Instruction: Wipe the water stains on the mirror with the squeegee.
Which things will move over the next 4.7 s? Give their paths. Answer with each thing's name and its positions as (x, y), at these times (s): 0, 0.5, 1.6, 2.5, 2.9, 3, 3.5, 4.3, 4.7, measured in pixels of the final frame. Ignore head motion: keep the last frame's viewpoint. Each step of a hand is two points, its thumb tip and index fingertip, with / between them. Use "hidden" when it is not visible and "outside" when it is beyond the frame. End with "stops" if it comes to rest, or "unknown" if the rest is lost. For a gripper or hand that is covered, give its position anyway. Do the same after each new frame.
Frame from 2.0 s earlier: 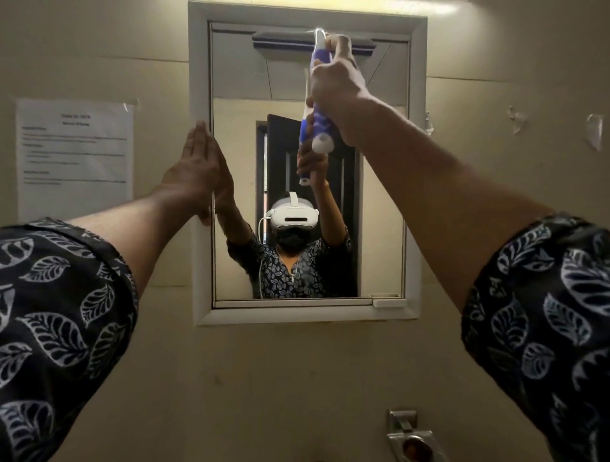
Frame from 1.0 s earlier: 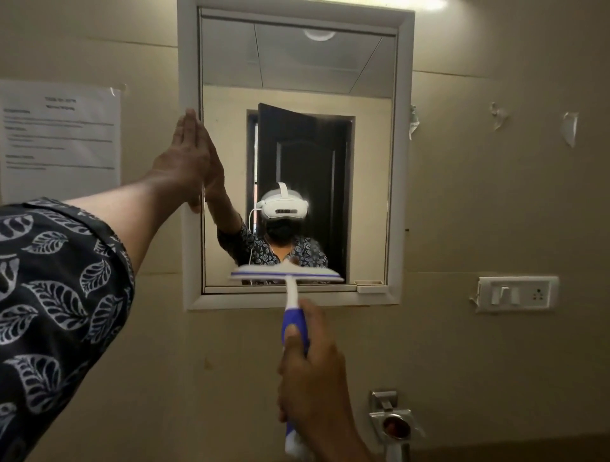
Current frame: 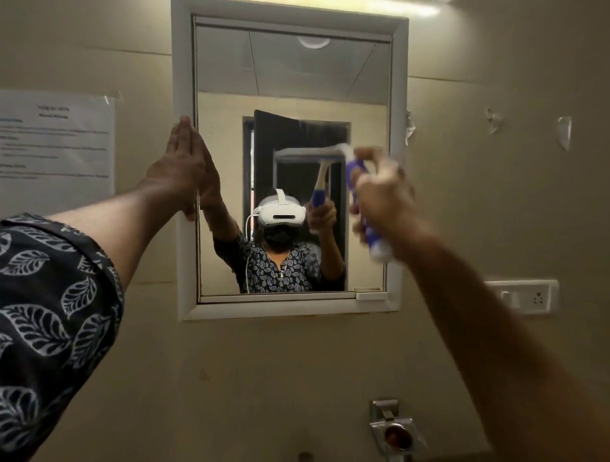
blue and white squeegee: (353, 171) (357, 315) (351, 89) (355, 296) (293, 39) (286, 60) (287, 298) (261, 71) (259, 123)
right hand: (361, 164)/(350, 152) (354, 325)/(346, 298) (362, 93)/(357, 82) (358, 300)/(347, 272) (306, 47)/(297, 34) (295, 59)/(290, 47) (280, 324)/(285, 299) (253, 85)/(264, 54) (246, 155)/(263, 114)

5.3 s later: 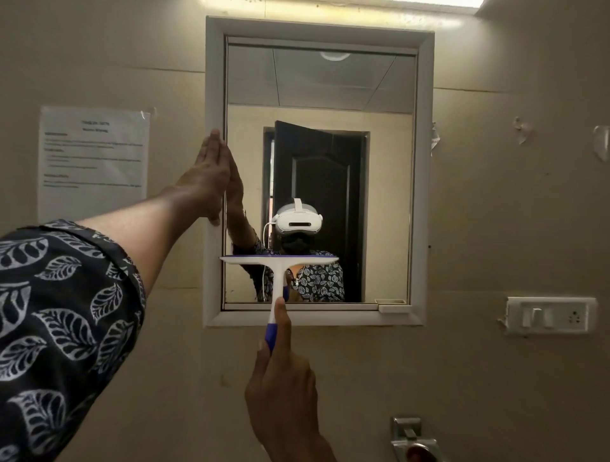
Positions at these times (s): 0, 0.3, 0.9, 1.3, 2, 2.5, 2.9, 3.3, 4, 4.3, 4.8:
blue and white squeegee: (276, 312) (275, 344) (283, 293) (286, 258) (314, 222) (292, 106) (282, 276) (284, 353) (299, 73) (288, 82) (282, 266)
right hand: (254, 341)/(291, 301) (254, 369)/(310, 343) (269, 312)/(278, 271) (277, 280)/(294, 240) (300, 211)/(313, 178) (288, 119)/(290, 87) (267, 296)/(282, 254) (266, 380)/(282, 332) (308, 72)/(304, 60) (287, 96)/(293, 61) (269, 297)/(281, 247)

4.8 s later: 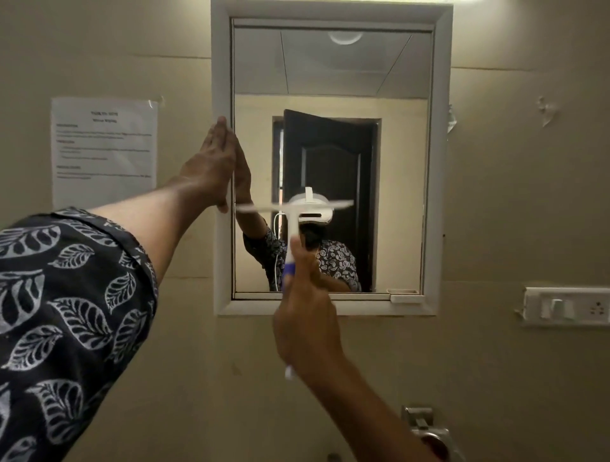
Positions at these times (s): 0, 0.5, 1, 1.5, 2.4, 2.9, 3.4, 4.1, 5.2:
blue and white squeegee: (292, 255) (298, 313) (367, 40) (357, 162) (395, 256) (392, 59) (391, 66) (389, 314) (394, 32)
right hand: (279, 286)/(291, 236) (290, 319)/(301, 274) (376, 37)/(366, 44) (364, 164)/(359, 129) (371, 261)/(393, 220) (393, 66)/(407, 24) (389, 83)/(398, 39) (376, 334)/(387, 292) (391, 54)/(390, 21)

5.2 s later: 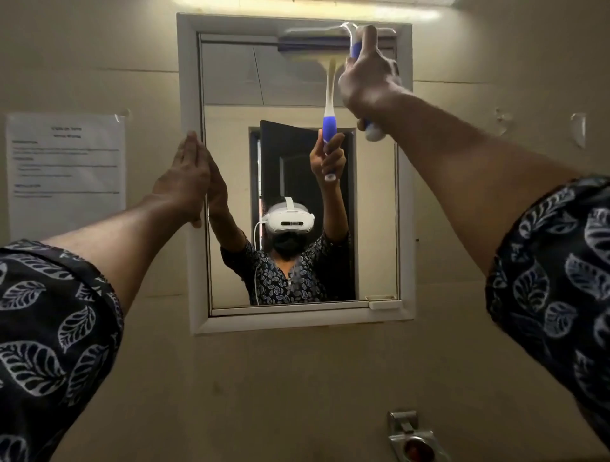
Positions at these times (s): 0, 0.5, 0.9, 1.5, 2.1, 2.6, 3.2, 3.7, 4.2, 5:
blue and white squeegee: (356, 50) (363, 276) (366, 339) (285, 41) (289, 241) (296, 335) (272, 73) (276, 186) (275, 360) (341, 99)
right hand: (355, 70)/(352, 40) (353, 292)/(358, 251) (353, 358)/(355, 315) (278, 42)/(271, 61) (275, 253)/(280, 221) (279, 340)/(290, 295) (285, 84)/(271, 46) (269, 212)/(280, 162) (249, 409)/(260, 358) (332, 102)/(347, 66)

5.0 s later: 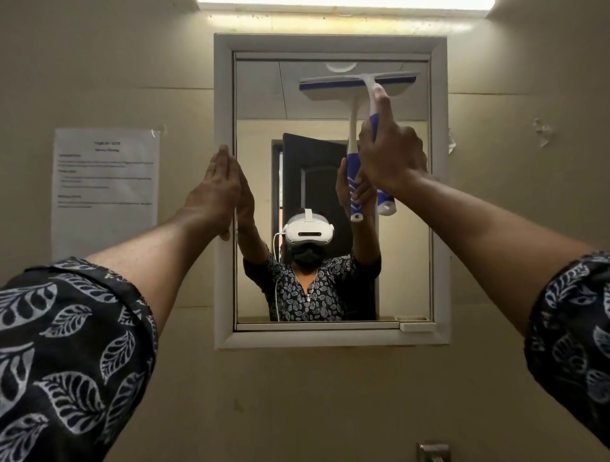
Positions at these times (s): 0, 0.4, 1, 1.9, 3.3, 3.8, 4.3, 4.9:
blue and white squeegee: (375, 112) (367, 114) (380, 288) (382, 154) (306, 374) (381, 155) (382, 103) (395, 146)
right hand: (366, 115)/(382, 79) (353, 116)/(370, 69) (363, 326)/(385, 276) (367, 162)/(388, 105) (281, 456)/(302, 319) (364, 154)/(387, 96) (367, 108)/(379, 57) (381, 148)/(385, 104)

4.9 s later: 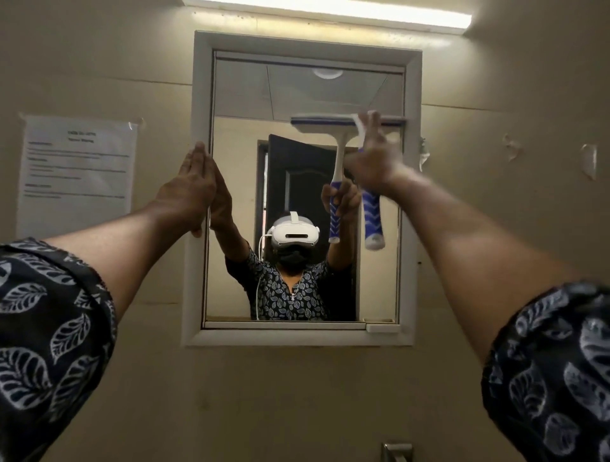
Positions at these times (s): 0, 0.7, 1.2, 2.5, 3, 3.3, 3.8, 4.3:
blue and white squeegee: (366, 152) (355, 370) (297, 169) (265, 212) (264, 271) (260, 353) (296, 262) (319, 99)
left hand: (193, 227)/(203, 148) (194, 230)/(203, 148) (195, 225)/(204, 148) (201, 231)/(192, 145) (197, 230)/(194, 145) (199, 231)/(196, 146) (195, 223)/(203, 151) (198, 214)/(201, 148)
right hand: (352, 154)/(358, 112) (338, 393)/(365, 337) (284, 170)/(297, 118) (241, 223)/(258, 163) (246, 280)/(259, 217) (244, 377)/(264, 304) (275, 259)/(291, 204) (307, 98)/(314, 60)

